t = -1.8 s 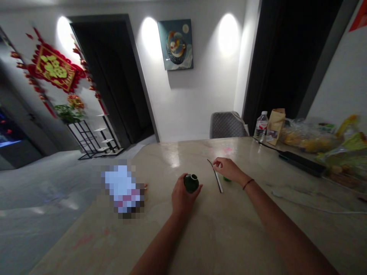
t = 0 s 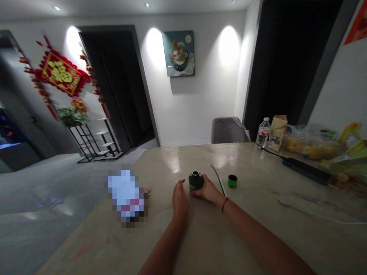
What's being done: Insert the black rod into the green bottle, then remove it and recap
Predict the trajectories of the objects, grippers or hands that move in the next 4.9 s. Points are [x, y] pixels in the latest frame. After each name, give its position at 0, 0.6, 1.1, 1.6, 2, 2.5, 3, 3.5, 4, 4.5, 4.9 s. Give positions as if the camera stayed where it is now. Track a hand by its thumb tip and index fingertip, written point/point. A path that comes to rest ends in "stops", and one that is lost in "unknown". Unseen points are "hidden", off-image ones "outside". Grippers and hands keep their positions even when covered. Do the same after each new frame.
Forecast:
thin black rod: [219, 180] [219, 180] [219, 180] [219, 183] [216, 183] [214, 159] [200, 178] [199, 187] [211, 192] [215, 186] [213, 154]
left hand: [179, 183]/[184, 180] [181, 183]/[186, 181] [179, 183]/[185, 182] [180, 183]/[186, 183] [182, 184]/[187, 184] [183, 185]/[188, 184] [189, 186]/[189, 184] [191, 189]/[191, 186] [186, 186]/[188, 185] stops

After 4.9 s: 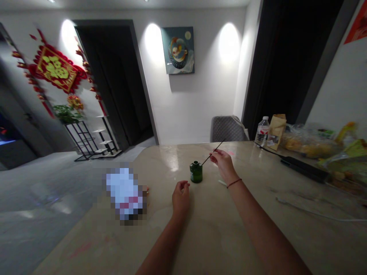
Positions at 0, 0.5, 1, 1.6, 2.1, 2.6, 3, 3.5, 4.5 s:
thin black rod: [213, 152] [217, 150] [203, 158] [204, 154] stops
short white stick: [223, 183] [223, 183] [223, 183] hidden hidden [201, 153] [201, 159] [196, 163] hidden
right hand: [212, 154]/[213, 152] [219, 149]/[221, 148] [199, 160]/[201, 160] [219, 175]/[215, 174] [205, 172]/[203, 172] [207, 149]/[207, 148] [204, 155]/[202, 153] [197, 161]/[194, 161] [195, 163]/[193, 165]

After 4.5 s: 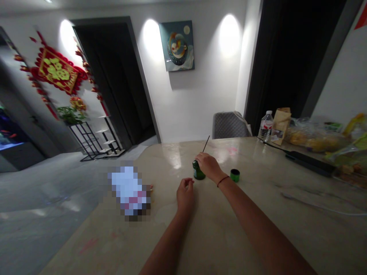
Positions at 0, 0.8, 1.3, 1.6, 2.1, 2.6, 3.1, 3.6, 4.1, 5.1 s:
green glass bottle: [198, 171] [198, 171] [198, 169] [199, 169] [202, 170] [204, 168] [205, 167] [206, 170] [206, 171] [204, 164]
right hand: [198, 159]/[195, 161] [203, 152]/[200, 152] [194, 171]/[202, 158] [195, 176]/[201, 165] [202, 180]/[201, 167] [203, 178]/[208, 163] [205, 175]/[206, 165] [206, 180]/[205, 170] [206, 180]/[205, 170] [204, 173]/[205, 162]

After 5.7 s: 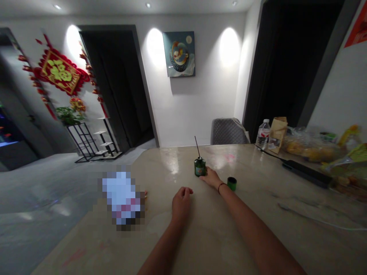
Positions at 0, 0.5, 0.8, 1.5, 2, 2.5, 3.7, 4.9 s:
left hand: [187, 189]/[192, 193] [190, 192]/[187, 182] [190, 192]/[186, 180] [191, 194]/[192, 186] [191, 194]/[193, 186] [191, 193]/[193, 187] [191, 198]/[191, 179] [194, 201]/[195, 206]
right hand: [201, 177]/[201, 170] [209, 182]/[207, 169] [204, 184]/[206, 171] [197, 176]/[206, 171] [200, 178]/[206, 172] [207, 187]/[211, 170] [221, 195]/[209, 177] [198, 157]/[197, 156]

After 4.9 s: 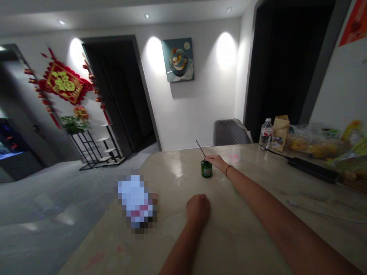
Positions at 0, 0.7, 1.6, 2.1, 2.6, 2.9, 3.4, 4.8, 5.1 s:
thin black rod: [202, 150] [199, 153] [214, 172] [229, 192] stops
short white stick: hidden hidden hidden hidden hidden hidden hidden [216, 160] [229, 184]

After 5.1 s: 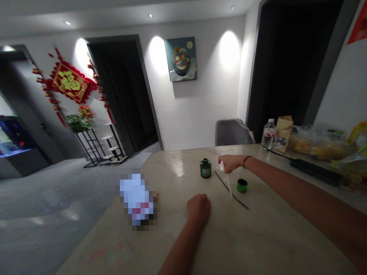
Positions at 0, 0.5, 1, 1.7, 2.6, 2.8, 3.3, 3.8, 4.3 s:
green glass bottle: [206, 169] [206, 169] [206, 169] [201, 182] [198, 186] stops
green bottle cap: [242, 186] [238, 183] [205, 152] [201, 167] [199, 174] stops
short white stick: [229, 184] [210, 221] [210, 221] [210, 221] [210, 221] [210, 221] [210, 221] [210, 221] [222, 192]
left hand: [206, 200]/[206, 205] [205, 200]/[206, 206] [206, 200]/[207, 205] [202, 190]/[194, 185] stops
right hand: [228, 171]/[218, 164] [234, 184]/[233, 177] [203, 156]/[204, 150] [200, 175]/[201, 169] [207, 171]/[202, 178] [209, 169]/[206, 178] [209, 168]/[207, 165] [211, 214]/[218, 214] [232, 198]/[232, 200]

